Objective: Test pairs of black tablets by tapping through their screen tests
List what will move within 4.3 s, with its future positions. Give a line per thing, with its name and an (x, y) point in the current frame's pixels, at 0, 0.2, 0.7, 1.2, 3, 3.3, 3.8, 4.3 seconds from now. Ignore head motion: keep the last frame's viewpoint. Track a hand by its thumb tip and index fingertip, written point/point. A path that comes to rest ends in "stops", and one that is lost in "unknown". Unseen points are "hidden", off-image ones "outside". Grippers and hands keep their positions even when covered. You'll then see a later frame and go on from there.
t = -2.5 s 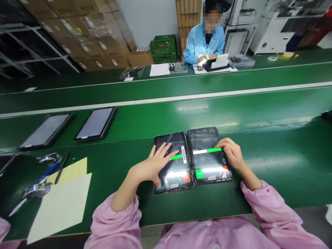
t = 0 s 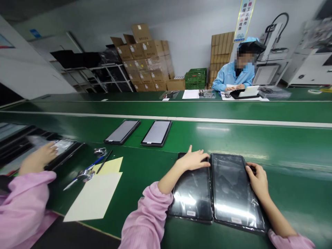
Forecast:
black tablet with screen film: (234, 190) (234, 190) (234, 190) (234, 190) (225, 195) (190, 185) (196, 190) (288, 188)
left hand: (208, 161)/(207, 155) (182, 134)/(178, 127) (175, 127)/(171, 119) (202, 154)/(204, 148) (163, 155)/(175, 147) (166, 162)/(177, 155) (175, 169)/(180, 160) (264, 168)/(259, 156)
right hand: (246, 165)/(246, 164) (246, 165)/(245, 164) (245, 166)/(244, 163) (245, 165)/(242, 162) (237, 174)/(232, 174) (206, 166)/(204, 164) (236, 243)/(220, 220) outside

